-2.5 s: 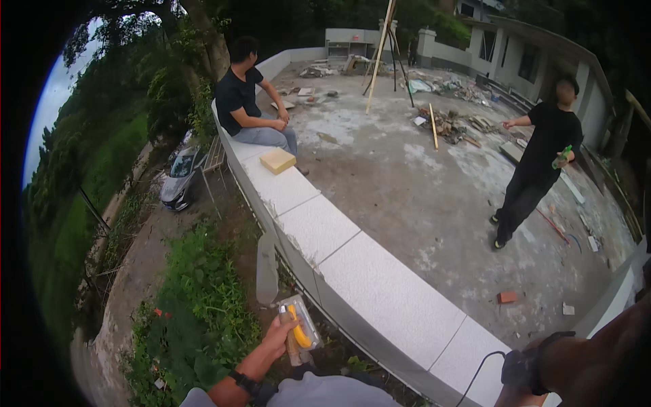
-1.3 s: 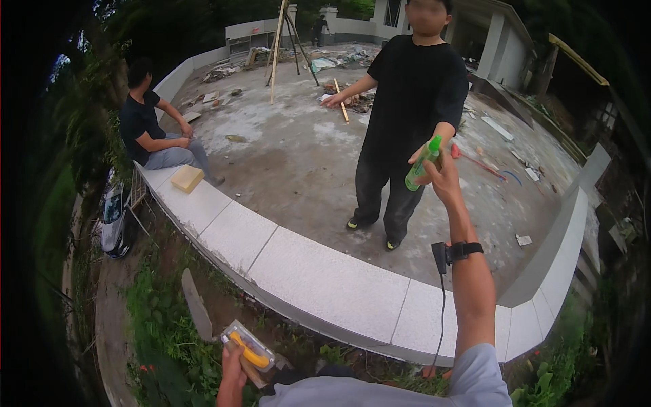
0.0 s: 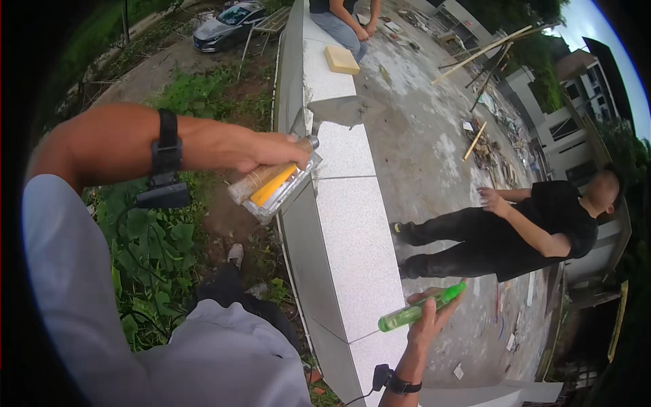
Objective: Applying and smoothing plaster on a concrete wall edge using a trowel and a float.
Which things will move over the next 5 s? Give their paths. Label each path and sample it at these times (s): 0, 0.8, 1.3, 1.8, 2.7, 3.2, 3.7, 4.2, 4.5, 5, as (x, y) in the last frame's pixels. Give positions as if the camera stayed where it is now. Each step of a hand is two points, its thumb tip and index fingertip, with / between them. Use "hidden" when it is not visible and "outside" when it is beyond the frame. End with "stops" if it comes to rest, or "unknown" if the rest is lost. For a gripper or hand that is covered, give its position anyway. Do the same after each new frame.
green spray bottle: (419, 309) hidden hidden outside (521, 345) hidden hidden hidden hidden outside
wooden-handled metal trowel: (313, 127) (233, 182) (248, 188) (246, 191) (229, 192) (240, 200) (248, 201) (256, 206) (254, 203) (262, 185)
yellow-handled plastering float: (282, 184) (227, 234) (244, 238) (245, 241) (233, 241) (239, 248) (245, 252) (250, 254) (249, 253) (254, 233)
left hand: (303, 169)/(300, 167) (231, 230)/(236, 223) (251, 233)/(254, 227) (241, 233)/(252, 226) (229, 233)/(238, 227) (243, 242)/(248, 237) (252, 249)/(256, 240) (257, 252)/(259, 243) (254, 248)/(259, 238) (262, 228)/(263, 223)

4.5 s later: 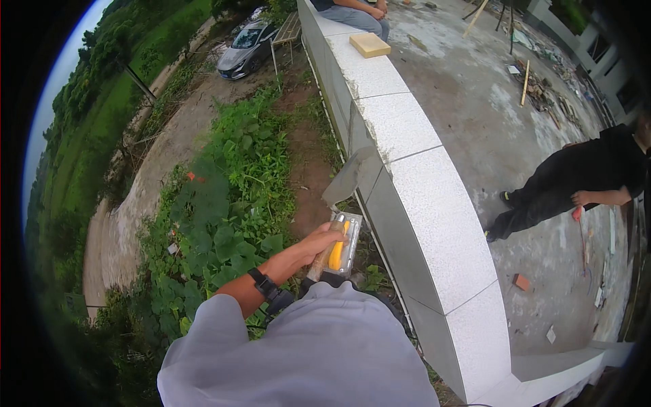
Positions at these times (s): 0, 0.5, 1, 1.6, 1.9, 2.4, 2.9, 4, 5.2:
green spray bottle: hidden (525, 366) (443, 305) (332, 206) (330, 209) (351, 277) (381, 185) (415, 284) (338, 356)
wooden-handled metal trowel: (335, 199) (339, 181) (346, 168) (364, 142) (354, 144) (298, 112) (308, 112) (437, 202) (365, 328)
yellow-handled plastering float: (341, 245) (341, 226) (340, 213) (337, 221) (333, 220) (312, 160) (320, 163) (451, 246) (352, 365)
left hand: (344, 239)/(347, 230) (348, 220)/(348, 215) (351, 206)/(351, 201) (364, 198)/(370, 193) (360, 191)/(365, 186) (317, 139)/(317, 139) (325, 144)/(328, 142) (436, 252)/(441, 248) (357, 325)/(361, 321)
right hand: (506, 342)/(527, 308) (503, 347)/(538, 313) (428, 306)/(481, 251) (313, 203)/(284, 160) (318, 214)/(290, 172) (339, 281)/(325, 249) (368, 171)/(367, 130) (406, 275)/(426, 251) (345, 356)/(349, 360)

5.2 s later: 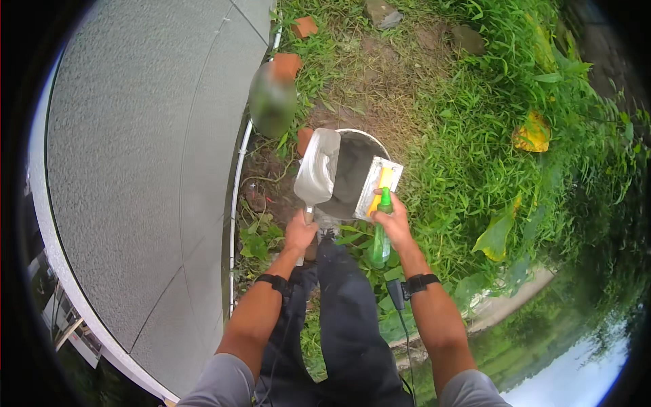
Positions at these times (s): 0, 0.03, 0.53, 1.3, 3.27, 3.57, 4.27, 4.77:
green spray bottle: (381, 230) (382, 231) (387, 230) (381, 267) (315, 320) (320, 327) (318, 329) outside
wooden-handled metal trowel: (313, 188) (313, 189) (284, 186) (337, 186) (337, 186) (337, 186) (337, 186) hidden
left hand: (316, 223)/(308, 217) (317, 223)/(309, 216) (306, 225)/(295, 214) (322, 233)/(311, 201) unknown
right hand: (373, 215)/(375, 193) (373, 215)/(376, 193) (375, 218)/(376, 196) (368, 260)/(373, 232) (305, 323)/(296, 298) (305, 323)/(296, 298) (305, 324)/(295, 301) outside/(210, 372)

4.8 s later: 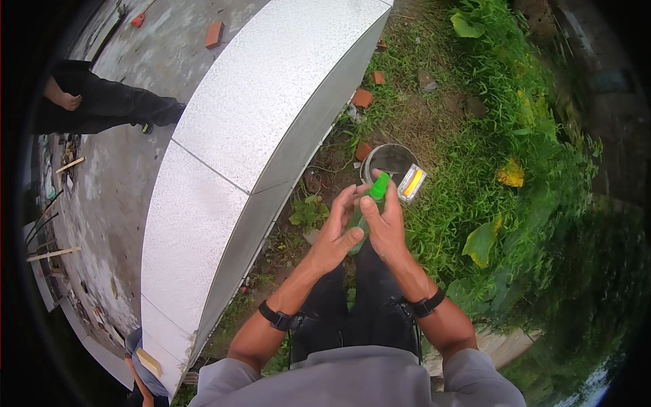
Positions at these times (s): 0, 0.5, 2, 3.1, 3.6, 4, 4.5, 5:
green spray bottle: (366, 212) (323, 239) outside outside (529, 345) outside (547, 252) (528, 119)
left hand: (361, 234)/(353, 187) (337, 221)/(310, 151) unknown
right hand: (363, 198)/(373, 174) (429, 174)/(406, 142) (470, 146)/(477, 131) (455, 175)/(452, 163) (477, 153)/(473, 145) (614, 124)/(607, 121) (618, 108)/(601, 90) (559, 161)/(549, 76)

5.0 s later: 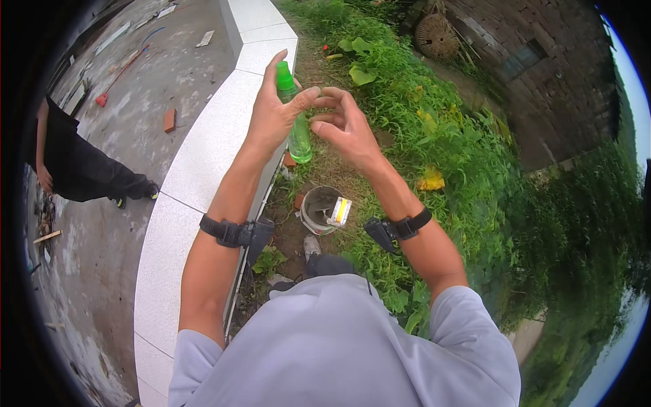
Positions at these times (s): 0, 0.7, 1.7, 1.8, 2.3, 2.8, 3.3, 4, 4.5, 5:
green spray bottle: (293, 114) (334, 136) (277, 254) (279, 244) (270, 196) (231, 180) (241, 198) (232, 229) (241, 203) (226, 175)
left hand: (322, 88)/(290, 56) (167, 85)/(197, 72) (50, 155)/(54, 134) (47, 163)/(50, 141) (41, 179)/(43, 152) unknown
right hand: (323, 119)/(327, 93) (312, 152)/(333, 69) (269, 270)/(238, 222) (267, 258)/(239, 207) (250, 195)/(236, 155) (209, 176)/(196, 136) (222, 212)/(203, 172) (209, 245)/(192, 215) (231, 227)/(195, 192) (202, 182)/(195, 148)

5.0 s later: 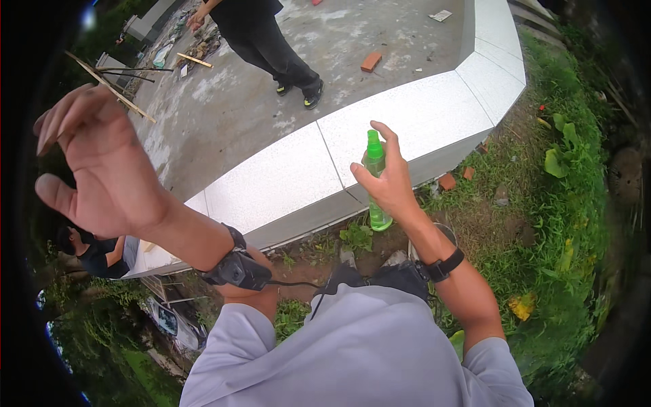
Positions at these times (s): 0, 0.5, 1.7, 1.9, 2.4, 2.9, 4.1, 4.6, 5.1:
green spray bottle: (377, 181) (398, 122) (389, 121) (389, 121) (389, 121) (389, 121) hidden hidden hidden
wooden-handled metal trowel: hidden hidden (431, 246) (429, 248) (440, 264) (450, 249) (431, 255) (441, 259) (377, 225)
yellow-handled plastering float: (438, 263) (438, 263) (453, 254) (449, 258) (445, 220) (390, 241) (387, 245) (388, 236) (290, 249)
right hand: (351, 171)/(368, 132) (383, 115)/(396, 105) (411, 263)/(417, 266) (412, 258)/(411, 261) (436, 291)/(432, 290) (448, 259)/(451, 257) (437, 274)/(430, 268) (444, 293)/(446, 287) (372, 275)/(377, 263)

